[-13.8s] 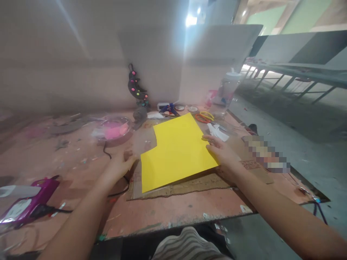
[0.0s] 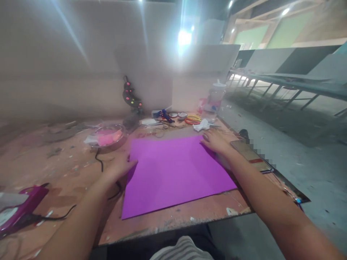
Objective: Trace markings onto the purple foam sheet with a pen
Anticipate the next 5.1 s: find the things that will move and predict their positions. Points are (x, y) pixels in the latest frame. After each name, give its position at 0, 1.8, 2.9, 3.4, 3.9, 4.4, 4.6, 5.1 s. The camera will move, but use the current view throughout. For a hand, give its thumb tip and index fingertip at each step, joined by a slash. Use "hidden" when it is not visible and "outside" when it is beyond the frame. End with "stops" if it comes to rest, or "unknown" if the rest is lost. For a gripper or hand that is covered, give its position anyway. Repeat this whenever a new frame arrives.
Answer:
purple foam sheet: (175, 172) (183, 178) stops
purple-grey pen: hidden hidden (179, 135) (172, 146) stops
left hand: (135, 160)/(135, 159) (153, 151)/(151, 157) (164, 157)/(162, 159) (172, 170)/(170, 167) (169, 165)/(169, 166) stops
right hand: (201, 141)/(203, 138) (155, 128)/(156, 124) (176, 115)/(182, 127) (169, 124)/(174, 134) stops

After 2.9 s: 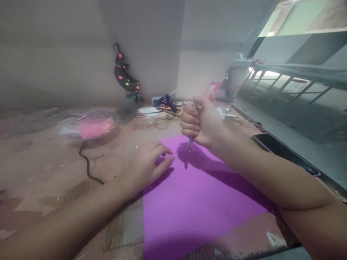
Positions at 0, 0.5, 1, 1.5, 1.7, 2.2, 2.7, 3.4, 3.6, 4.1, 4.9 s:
purple-grey pen: (193, 124) (184, 140) (185, 136) (185, 137) (186, 136) (185, 137) (185, 138) (184, 140) (192, 134) (190, 125) (188, 136)
left hand: (171, 156)/(167, 157) (185, 176)/(180, 171) (180, 168)/(178, 168) (180, 169)/(177, 169) (179, 169)/(177, 169) (180, 169)/(177, 169) (179, 169)/(177, 169) (178, 168)/(177, 172) (176, 169)/(180, 168) (167, 158)/(171, 159) (140, 124)/(137, 118)
right hand: (189, 94)/(199, 113) (178, 109)/(186, 122) (181, 107)/(189, 120) (181, 105)/(187, 120) (181, 104)/(188, 119) (181, 106)/(187, 120) (182, 107)/(188, 121) (180, 109)/(187, 123) (177, 99)/(183, 114) (190, 125)/(183, 127) (186, 145)/(181, 143)

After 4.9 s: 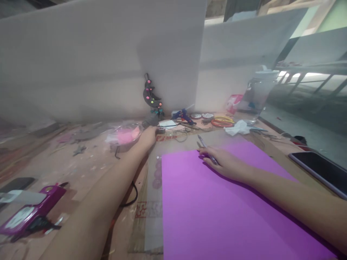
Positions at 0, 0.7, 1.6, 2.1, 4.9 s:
purple-grey pen: (207, 150) (207, 150) (212, 140) (212, 140) (254, 152)
utility knife: (160, 130) hidden (145, 150) stops
right hand: (204, 159)/(199, 157) (205, 159)/(198, 157) (208, 154)/(206, 149) (208, 154)/(206, 148) (231, 136)/(217, 145)

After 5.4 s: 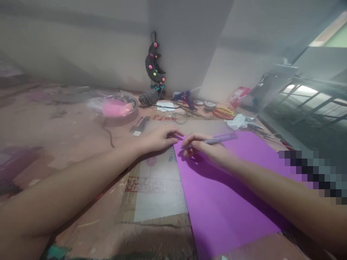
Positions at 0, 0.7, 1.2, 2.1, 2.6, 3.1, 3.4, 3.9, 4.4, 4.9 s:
purple-grey pen: (211, 142) (213, 162) (210, 162) (209, 162) (211, 160) (213, 157) (214, 157) (218, 138) (231, 138) (237, 141)
left hand: (178, 140)/(184, 138) (171, 135)/(172, 134) (171, 134)/(172, 134) (171, 134)/(172, 134) (171, 134)/(172, 135) (171, 134)/(172, 135) (171, 135)/(172, 135) (201, 155)/(193, 161) (204, 169)/(199, 163) (205, 168)/(206, 164)
right hand: (186, 145)/(184, 146) (189, 170)/(195, 171) (186, 171)/(192, 171) (185, 172)/(192, 172) (188, 169)/(196, 169) (190, 166)/(198, 167) (191, 165)/(199, 166) (194, 147)/(202, 149) (259, 100)/(257, 128) (257, 104)/(261, 122)

